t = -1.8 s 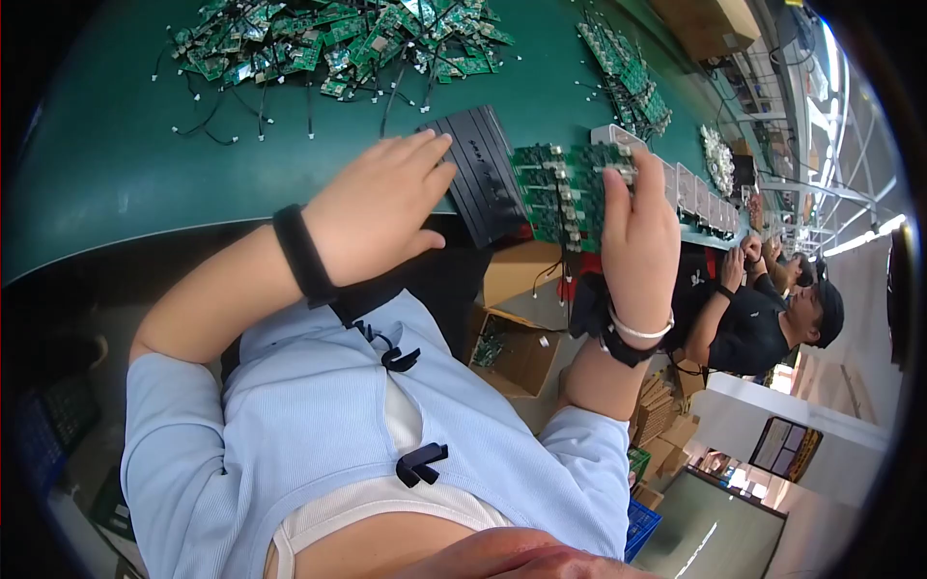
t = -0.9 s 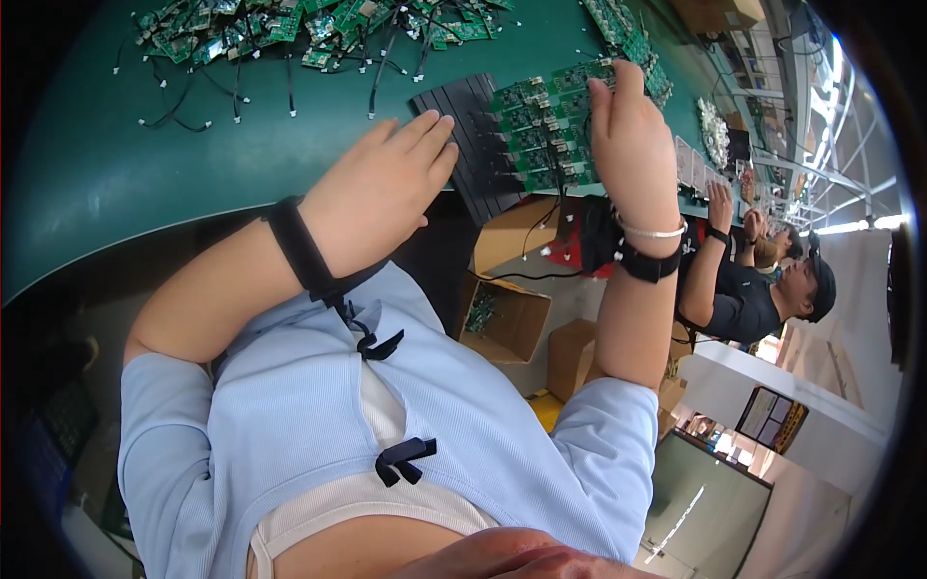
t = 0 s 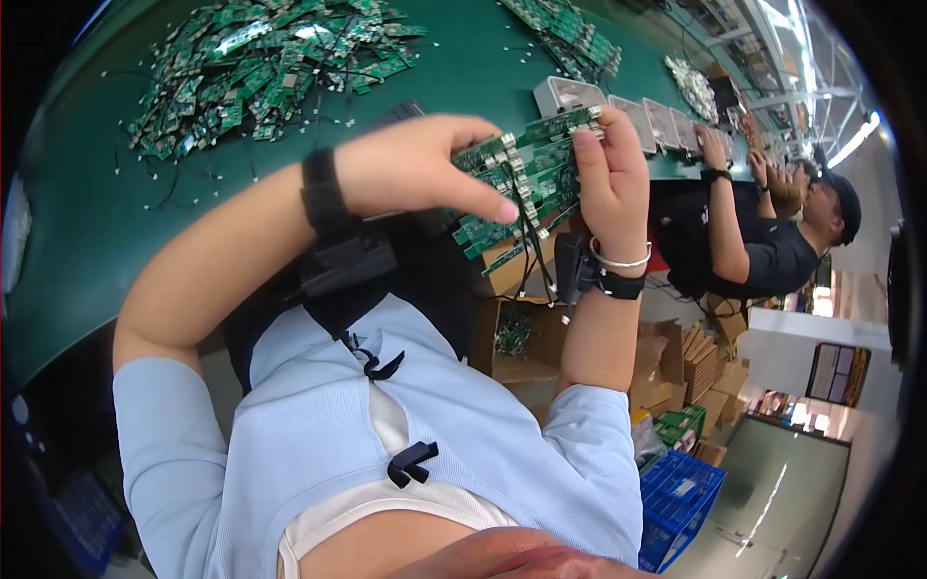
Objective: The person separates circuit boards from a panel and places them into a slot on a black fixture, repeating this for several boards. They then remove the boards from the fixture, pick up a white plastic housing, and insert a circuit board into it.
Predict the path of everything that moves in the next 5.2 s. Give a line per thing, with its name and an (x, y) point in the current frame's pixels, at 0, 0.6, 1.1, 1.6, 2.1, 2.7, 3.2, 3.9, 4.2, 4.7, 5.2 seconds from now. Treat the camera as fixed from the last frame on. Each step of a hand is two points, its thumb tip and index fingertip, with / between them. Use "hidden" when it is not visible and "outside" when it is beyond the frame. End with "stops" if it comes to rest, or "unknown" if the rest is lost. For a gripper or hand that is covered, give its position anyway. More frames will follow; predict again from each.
black slotted fixture: (403, 116) (403, 116) (403, 116) (403, 116) (403, 116) (403, 116) (433, 172) (428, 173) (428, 173) (428, 173) (418, 168)
green circuit board panel: (530, 177) (570, 322) (573, 349) (587, 353) (558, 325) hidden hidden hidden hidden hidden hidden
green circuit board panel: (565, 32) (565, 32) (565, 32) (565, 32) (565, 32) (565, 32) (565, 32) (580, 21) (495, 104) (497, 114) (472, 124)
green circuit board strip: hidden hidden hidden hidden hidden hidden hidden hidden (373, 102) (382, 232) (420, 242)
left hand: (509, 219)/(525, 168) (551, 344)/(553, 326) (560, 352)/(558, 334) (556, 362)/(556, 351) (562, 331)/(562, 317) (437, 234)/(447, 176) (438, 248)/(434, 176) (448, 190)/(431, 140) (395, 82)/(394, 63) (376, 249)/(383, 213) (382, 256)/(396, 195)
right hand: (579, 126)/(579, 110) (595, 296)/(607, 287) (605, 337)/(611, 345) (611, 343)/(615, 352) (591, 341)/(598, 345) (623, 100)/(638, 100) (615, 52)/(620, 68) (647, 31)/(629, 32) (566, 42)/(533, 35) (560, 89)/(556, 84) (530, 102)/(541, 97)

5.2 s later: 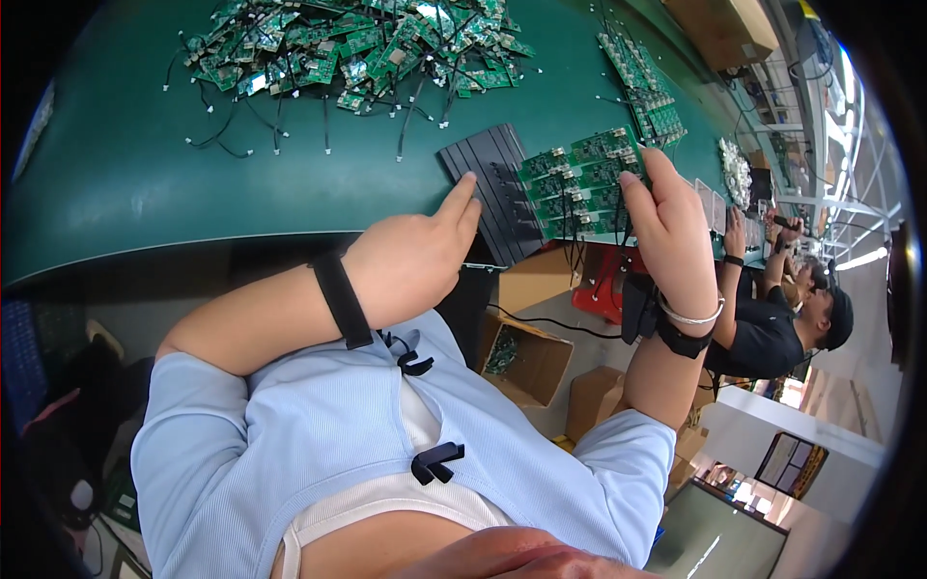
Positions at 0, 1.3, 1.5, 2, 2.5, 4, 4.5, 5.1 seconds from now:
green circuit board panel: (585, 185) (612, 160) (630, 130) (522, 151) (502, 273) (588, 258) (574, 204) (587, 189)
green circuit board strip: (478, 266) (478, 262) (461, 183) (428, 175) hidden (468, 238) (471, 240) (468, 231)
left hand: (436, 269)/(466, 212) (436, 248)/(465, 206) (470, 219)/(484, 159) (488, 221)/(479, 196) (451, 294)/(442, 275) (432, 246)/(464, 193) (430, 245)/(466, 195) (433, 236)/(462, 189)
right hand: (629, 176)/(637, 172) (653, 146)/(645, 152) (672, 185)/(659, 167) (526, 241)/(525, 185) (548, 247)/(551, 214) (611, 232)/(629, 226) (593, 170)/(615, 164) (638, 145)/(642, 163)

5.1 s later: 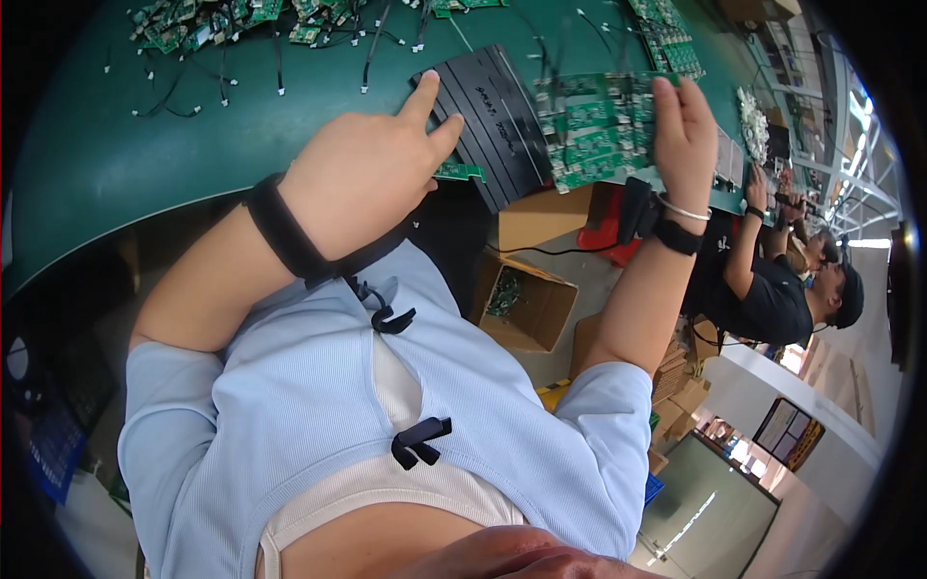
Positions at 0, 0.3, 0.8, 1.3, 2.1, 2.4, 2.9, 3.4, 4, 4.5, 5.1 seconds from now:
green circuit board panel: (597, 127) (649, 195) (591, 326) (569, 337) (570, 352) (556, 338) hidden hidden hidden hidden hidden
green circuit board strip: (456, 171) (445, 116) (575, 279) hidden hidden hidden hidden hidden hidden hidden hidden
small green circuit board with wire: hidden hidden hidden hidden hidden hidden (544, 310) (540, 311) (547, 340) (578, 176) (575, 166)
small green circuit board with wire: hidden hidden hidden hidden hidden hidden (582, 275) (574, 277) (529, 182) (447, 246) (459, 210)
left hand: (416, 178)/(449, 123) (471, 160)/(486, 95) (585, 322)/(568, 319) (561, 345)/(558, 329) (542, 348)/(540, 333) (561, 320)/(561, 304) (601, 270)/(597, 289) (604, 242)/(601, 275) (553, 210)/(556, 220) (431, 257)/(419, 243) (442, 213)/(427, 200)
right hand: (658, 81)/(661, 103) (733, 165)/(712, 167) (649, 308)/(643, 304) (603, 338)/(601, 347) (592, 360)/(589, 364) (572, 344)/(569, 348) (578, 322)/(570, 303) (549, 312)/(557, 294) (565, 312)/(567, 305) (584, 177)/(594, 175) (578, 170)/(589, 171)

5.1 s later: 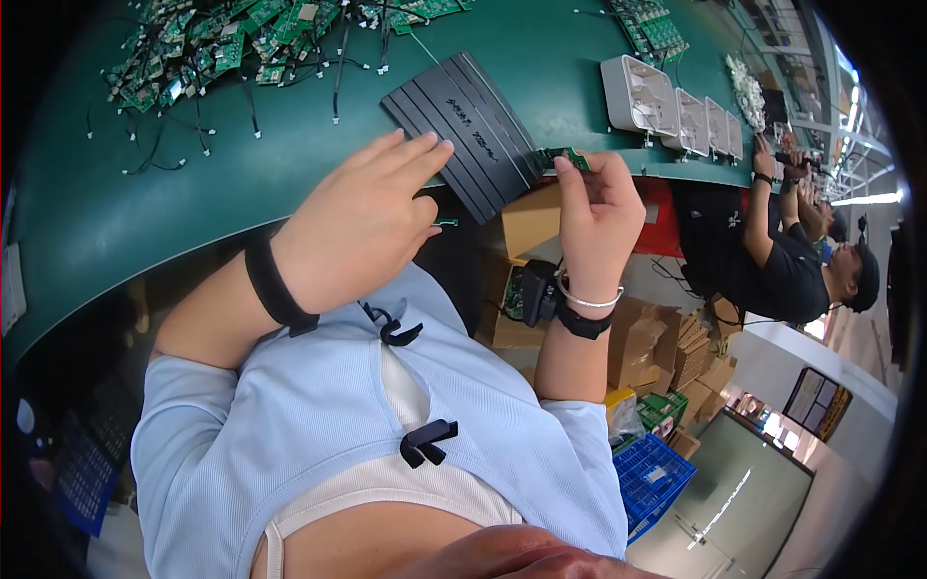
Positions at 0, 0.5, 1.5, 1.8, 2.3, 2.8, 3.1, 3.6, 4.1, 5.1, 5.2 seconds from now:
black slotted fixture: (463, 135) (464, 137) (468, 134) (462, 116) (462, 116) (462, 116) (462, 116) (471, 138) stops
small green circuit board with wire: (559, 159) (569, 146) (529, 198) (609, 174) (552, 231) (558, 269) (573, 237) (615, 234) (611, 233) (624, 168) (613, 164)
small green circuit board with wire: (445, 223) (447, 214) (449, 218) (458, 163) (477, 180) (532, 180) (529, 191) (581, 188) (575, 182) (572, 154) (567, 152)
left hand: (428, 228)/(412, 217) (425, 220)/(411, 210) (424, 222)/(408, 212) (447, 187)/(434, 179) (492, 165)/(513, 170) (526, 180)/(525, 167) (521, 202)/(521, 182) (435, 217)/(464, 146) (423, 206)/(447, 144) (416, 198)/(448, 146) (417, 197)/(448, 146)
right hand: (563, 163)/(574, 163) (576, 142)/(583, 143) (539, 208)/(545, 199) (620, 182)/(631, 168) (577, 201)/(563, 178) (517, 248)/(538, 228) (542, 216)/(558, 196) (591, 204)/(605, 193) (581, 200)/(595, 194) (589, 156)/(596, 145) (588, 154)/(593, 145)

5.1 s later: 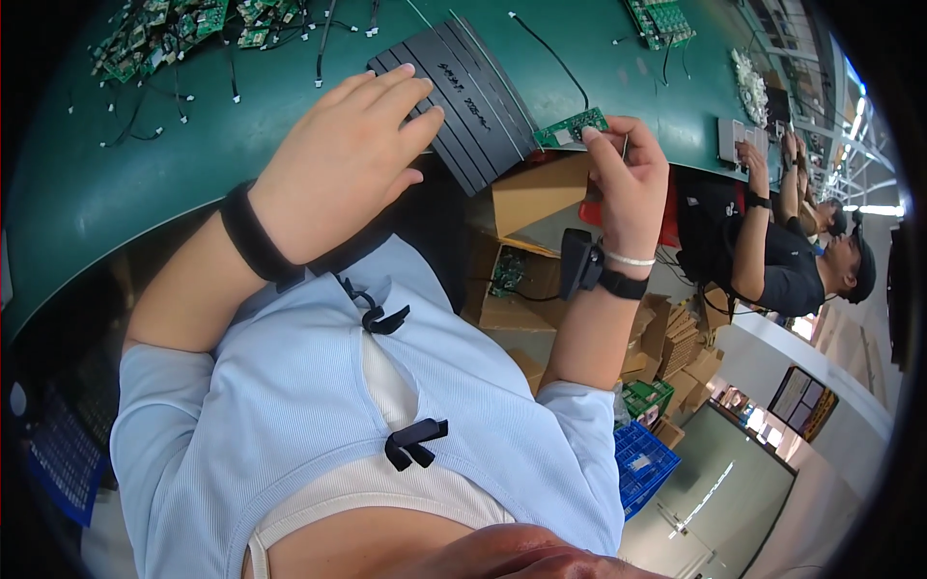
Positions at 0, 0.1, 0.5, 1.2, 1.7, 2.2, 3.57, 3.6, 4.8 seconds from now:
black slotted fixture: (458, 104) (460, 103) (461, 103) (472, 102) (470, 102) (466, 102) (497, 81) (498, 81) (495, 73)
green circuit board panel: (659, 20) (659, 20) (659, 20) (659, 20) outside outside (649, 143) (650, 143) (575, 109)
small green circuit board with wire: (569, 130) (564, 128) (610, 103) hidden hidden hidden hidden hidden hidden
left hand: (401, 168)/(438, 114) (402, 167)/(437, 114) (409, 170)/(434, 114) (408, 177)/(437, 118) (415, 178)/(439, 123) (418, 153)/(437, 118) (477, 136)/(484, 98) (477, 136)/(484, 99) (436, 163)/(458, 107)
right hand: (587, 133)/(595, 123) (587, 132)/(592, 123) (619, 104)/(623, 95) outside outside (716, 7)/outside (667, 123)/(678, 132) (666, 122)/(678, 130) (593, 79)/(611, 77)

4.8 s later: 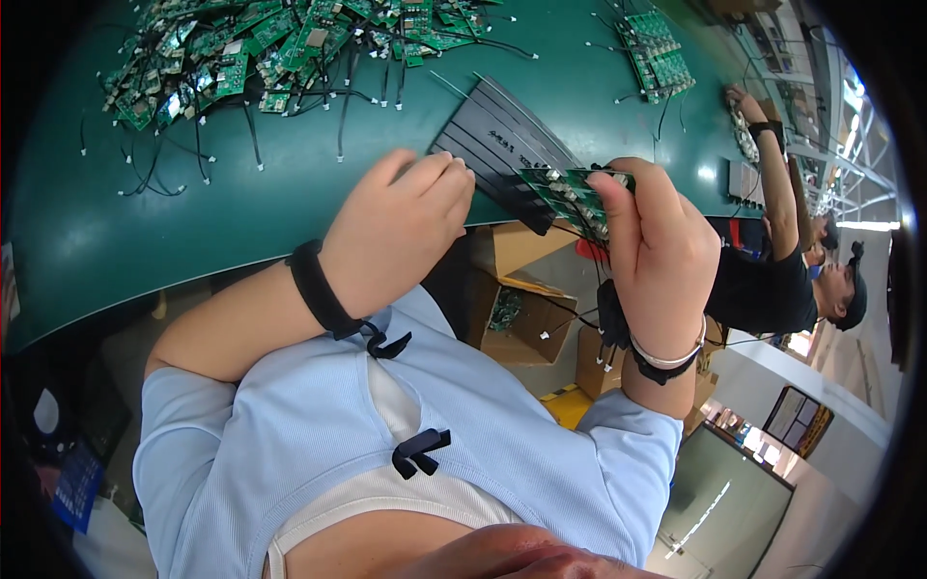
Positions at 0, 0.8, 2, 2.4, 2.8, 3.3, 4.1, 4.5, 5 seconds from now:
black slotted fixture: (504, 151) (507, 177) (515, 170) (515, 170) (515, 170) (510, 159) (499, 166) (505, 173) (509, 174)
green circuit board panel: (577, 200) (535, 108) (528, 320) (528, 321) (627, 258) (609, 239) (529, 159) (535, 118) (538, 106)
left hand: (447, 231)/(468, 180) (444, 221)/(461, 181) (455, 321)/(484, 299) (473, 328)/(498, 309) (472, 270)/(515, 200) (421, 217)/(452, 151) (420, 223)/(440, 162) (426, 226)/(440, 163) (428, 215)/(435, 160)
right hand: (595, 171)/(611, 169) (562, 21)/(572, 37) (611, 305)/(619, 235) (546, 321)/(588, 270) (670, 263)/(685, 257) (627, 230)/(658, 227) (550, 131)/(585, 125) (577, 37)/(595, 58) (580, 47)/(584, 54)

